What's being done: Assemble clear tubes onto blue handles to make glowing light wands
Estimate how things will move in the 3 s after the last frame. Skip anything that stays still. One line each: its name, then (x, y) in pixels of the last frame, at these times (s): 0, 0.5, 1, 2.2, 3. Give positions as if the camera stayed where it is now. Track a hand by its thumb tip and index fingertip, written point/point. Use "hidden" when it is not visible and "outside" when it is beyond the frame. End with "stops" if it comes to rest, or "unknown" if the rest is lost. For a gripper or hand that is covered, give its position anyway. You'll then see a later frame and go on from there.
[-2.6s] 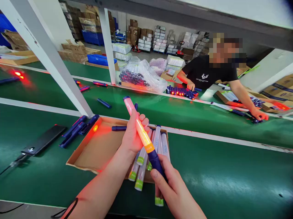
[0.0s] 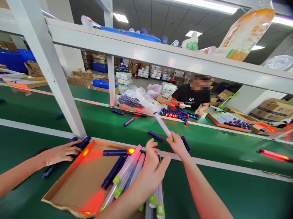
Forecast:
clear tube with green collar: (163, 126) (169, 131) stops
dark blue handle: (176, 145) (216, 164) stops
clear tube with green collar: hidden hidden hidden (131, 149) (125, 157)
dark blue handle: (186, 144) (173, 141) (161, 138) outside (142, 218)
left hand: (168, 154)/(155, 141) (106, 181)/(108, 179) (101, 193)/(103, 193) (131, 138)/(133, 142) (123, 140)/(128, 146)

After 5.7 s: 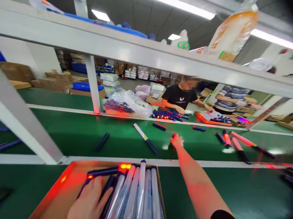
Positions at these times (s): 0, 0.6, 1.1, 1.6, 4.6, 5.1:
dark blue handle: (106, 192) (108, 186) (121, 188) hidden (106, 198) hidden
dark blue handle: hidden hidden hidden hidden (161, 147) (173, 146)
left hand: (107, 188)/(103, 185) (112, 165)/(112, 173) (114, 168)/(119, 171) (116, 189)/(116, 188) unknown
right hand: (168, 134)/(171, 133) (168, 212)/(155, 198) outside outside/(168, 211) unknown

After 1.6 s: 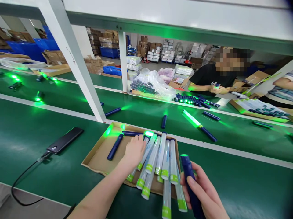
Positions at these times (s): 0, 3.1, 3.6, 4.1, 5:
dark blue handle: (192, 186) hidden hidden (145, 132) (189, 111)
clear tube with green collar: (140, 155) hidden (195, 135) (135, 107) (173, 105)
dark blue handle: hidden (180, 125) (193, 126) hidden hidden
dark blue handle: hidden (196, 116) (196, 116) (173, 115) (172, 119)

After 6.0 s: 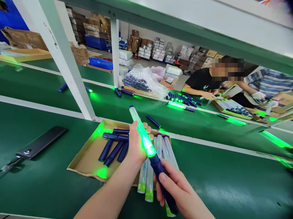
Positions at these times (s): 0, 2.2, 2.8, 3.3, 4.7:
dark blue handle: (164, 184) (211, 186) (254, 162) (285, 145) (285, 145)
clear tube with green collar: (142, 131) (180, 138) (268, 128) stops
dark blue handle: hidden (136, 93) (136, 93) (147, 97) (176, 209)
right hand: (159, 172)/(151, 162) (186, 175)/(181, 151) (146, 106)/(147, 105) (144, 104)/(145, 104) (171, 207)/(164, 178)

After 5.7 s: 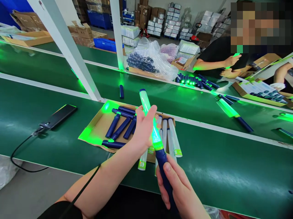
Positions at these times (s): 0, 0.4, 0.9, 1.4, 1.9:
dark blue handle: (167, 179) (171, 177) outside outside (194, 94)
clear tube with green collar: (151, 119) (154, 119) (253, 176) (232, 173) (175, 90)
clear tube with green collar: hidden hidden (141, 134) (141, 134) (142, 122)
left hand: (158, 105)/(149, 109) (163, 103)/(151, 107) (284, 206)/(259, 175) (246, 174)/(221, 163) (143, 128)/(143, 126)
right hand: (161, 161)/(156, 172) (164, 156)/(161, 170) outside/(279, 163) (272, 178)/(245, 163) (176, 96)/(178, 95)

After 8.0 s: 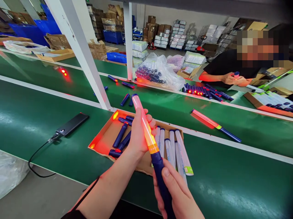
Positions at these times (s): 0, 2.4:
clear tube with green collar: (145, 123) (197, 104)
dark blue handle: (163, 182) (205, 120)
right hand: (161, 167)/(155, 160) (178, 104)/(181, 102)

